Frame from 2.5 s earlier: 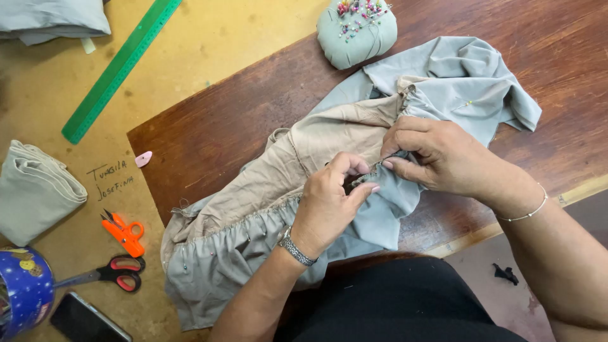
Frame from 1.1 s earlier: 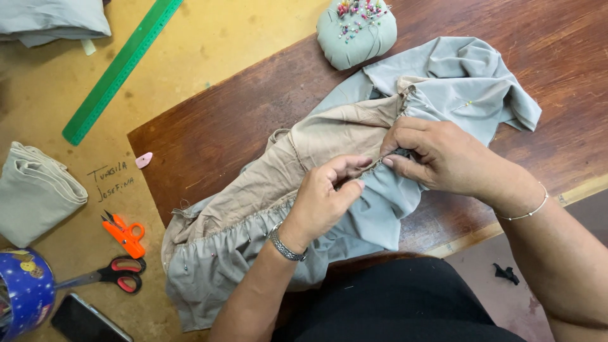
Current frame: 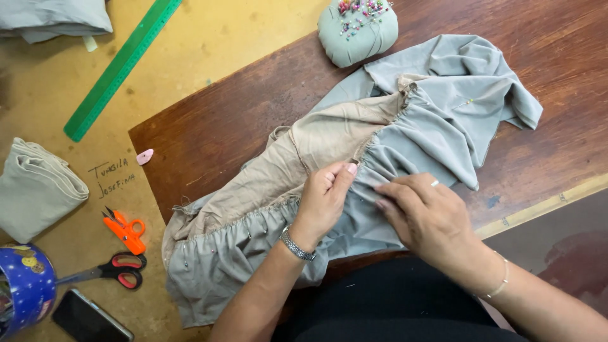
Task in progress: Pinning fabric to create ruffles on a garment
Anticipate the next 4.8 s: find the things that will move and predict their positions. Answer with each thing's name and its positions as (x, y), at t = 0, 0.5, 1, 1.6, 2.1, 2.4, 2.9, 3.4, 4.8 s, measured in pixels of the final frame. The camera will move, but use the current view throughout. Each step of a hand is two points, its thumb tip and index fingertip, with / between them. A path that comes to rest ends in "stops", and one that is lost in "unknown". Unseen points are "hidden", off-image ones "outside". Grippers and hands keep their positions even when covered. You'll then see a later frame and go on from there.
left hand: (351, 166)/(357, 181) (351, 180)/(360, 173) (363, 189)/(367, 173) (364, 190)/(369, 173) (353, 180)/(364, 174) (352, 181)/(361, 160) (369, 166)/(366, 156) (367, 176)/(360, 172) (366, 180)/(364, 169)
right hand: (378, 199)/(378, 189) (366, 187)/(368, 187) (371, 174)/(371, 174) (368, 174)/(365, 174) (382, 167)/(373, 162) (381, 157)/(372, 153) (383, 157)/(373, 153) (382, 151)/(379, 149) (383, 151)/(372, 143)

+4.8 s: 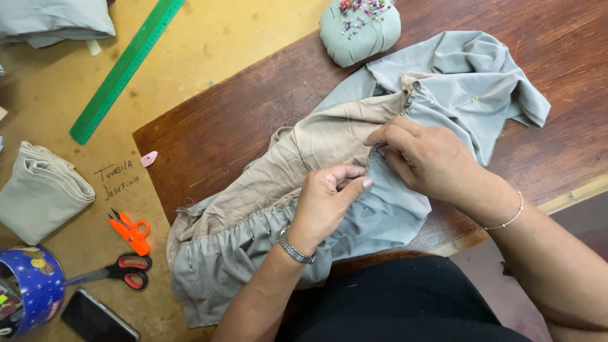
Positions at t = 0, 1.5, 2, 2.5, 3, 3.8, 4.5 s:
yellow-headed pin: (473, 100) hidden (402, 183) (380, 186) (373, 186) hidden hidden
left hand: (370, 181)/(367, 170) (361, 174)/(363, 170) (364, 174)/(366, 170) (365, 173)/(363, 166) (368, 176)/(368, 167) (368, 183)/(370, 176) (390, 175)/(383, 153)
right hand: (387, 152)/(375, 144) (470, 101)/(482, 96) (412, 189)/(407, 182) (396, 191)/(390, 189) (387, 191)/(383, 189) (376, 193)/(379, 189) (414, 144)/(396, 130)

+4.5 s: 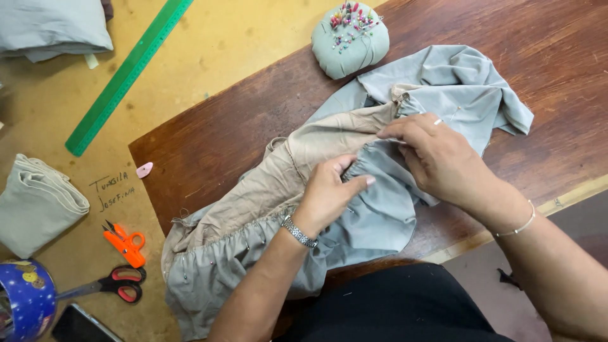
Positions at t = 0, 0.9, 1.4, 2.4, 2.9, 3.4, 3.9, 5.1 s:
left hand: (380, 179)/(374, 158) (397, 206)/(387, 197) (382, 185)/(380, 178) (380, 183)/(376, 180) (384, 187)/(371, 169) (366, 167)/(364, 166) (368, 173)/(367, 165) (364, 173)/(364, 167)
right hand: (403, 149)/(385, 136) (454, 160)/(424, 153) (405, 167)/(407, 160) (393, 171)/(389, 161) (390, 170)/(389, 163) (406, 219)/(390, 205) (426, 207)/(437, 208) (454, 209)/(452, 203)

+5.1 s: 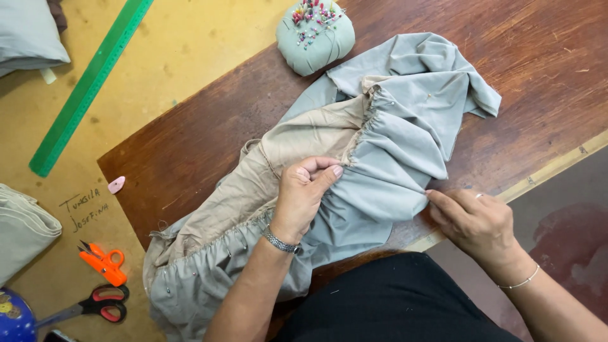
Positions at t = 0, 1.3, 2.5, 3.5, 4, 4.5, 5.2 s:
small sewing pin: (428, 97) (442, 90) (357, 177) hidden hidden hidden hidden
left hand: (341, 170)/(341, 164) (343, 172)/(342, 161) (351, 178)/(352, 167) (352, 183)/(352, 173) (371, 197)/(370, 167) (346, 204)/(352, 176) (356, 203)/(348, 182)
right hand: (432, 198)/(430, 192) (448, 88)/(452, 81) (366, 185)/(366, 185) (364, 193)/(367, 184) (400, 150)/(368, 138) (405, 148)/(377, 119) (377, 197)/(370, 192)

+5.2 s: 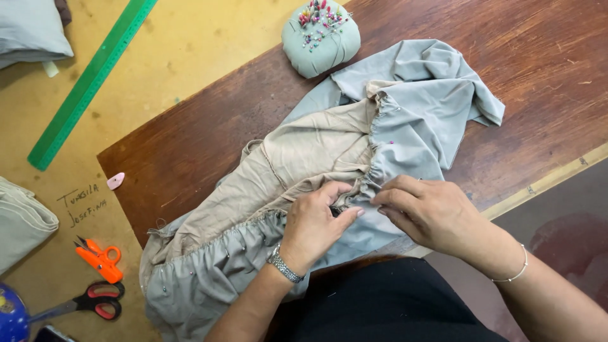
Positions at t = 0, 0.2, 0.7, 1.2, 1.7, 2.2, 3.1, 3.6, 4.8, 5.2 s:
left hand: (359, 213)/(351, 190) (362, 215)/(360, 198) (361, 215)/(357, 186) (362, 213)/(361, 190) (376, 211)/(364, 185) (370, 198)/(369, 189) (353, 186)/(353, 182) (366, 201)/(362, 182) (361, 190)/(363, 188) (364, 204)/(367, 189)
right hand: (380, 208)/(374, 202) (380, 197)/(351, 186) (392, 189)/(371, 172) (373, 205)/(373, 185) (383, 197)/(380, 186) (381, 190)/(382, 182) (392, 237)/(401, 232) (402, 187)/(401, 175) (359, 226)/(367, 227) (374, 193)/(373, 178)

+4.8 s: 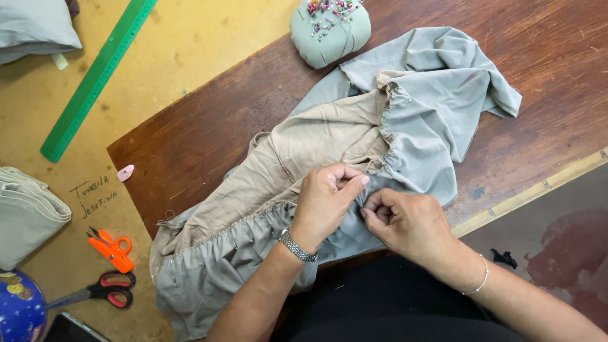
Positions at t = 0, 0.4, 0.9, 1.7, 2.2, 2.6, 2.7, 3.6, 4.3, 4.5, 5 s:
left hand: (366, 177)/(369, 175) (369, 191)/(372, 176) (366, 192)/(372, 174) (371, 180)/(371, 175) (365, 178)/(366, 175) (366, 176)/(366, 171) (363, 175)/(363, 171) (366, 178)/(365, 169) (365, 181)/(362, 172) (366, 186)/(361, 175) (386, 192)/(367, 185)
right hand: (364, 213)/(372, 214) (380, 180)/(378, 165) (380, 178)/(386, 173) (329, 40)/(339, 44) (344, 26)/(330, 25) (338, 23)/(328, 30) (340, 10)/(339, 28) (385, 196)/(393, 204) (380, 200)/(386, 202) (377, 202)/(381, 206) (399, 160)/(378, 142)

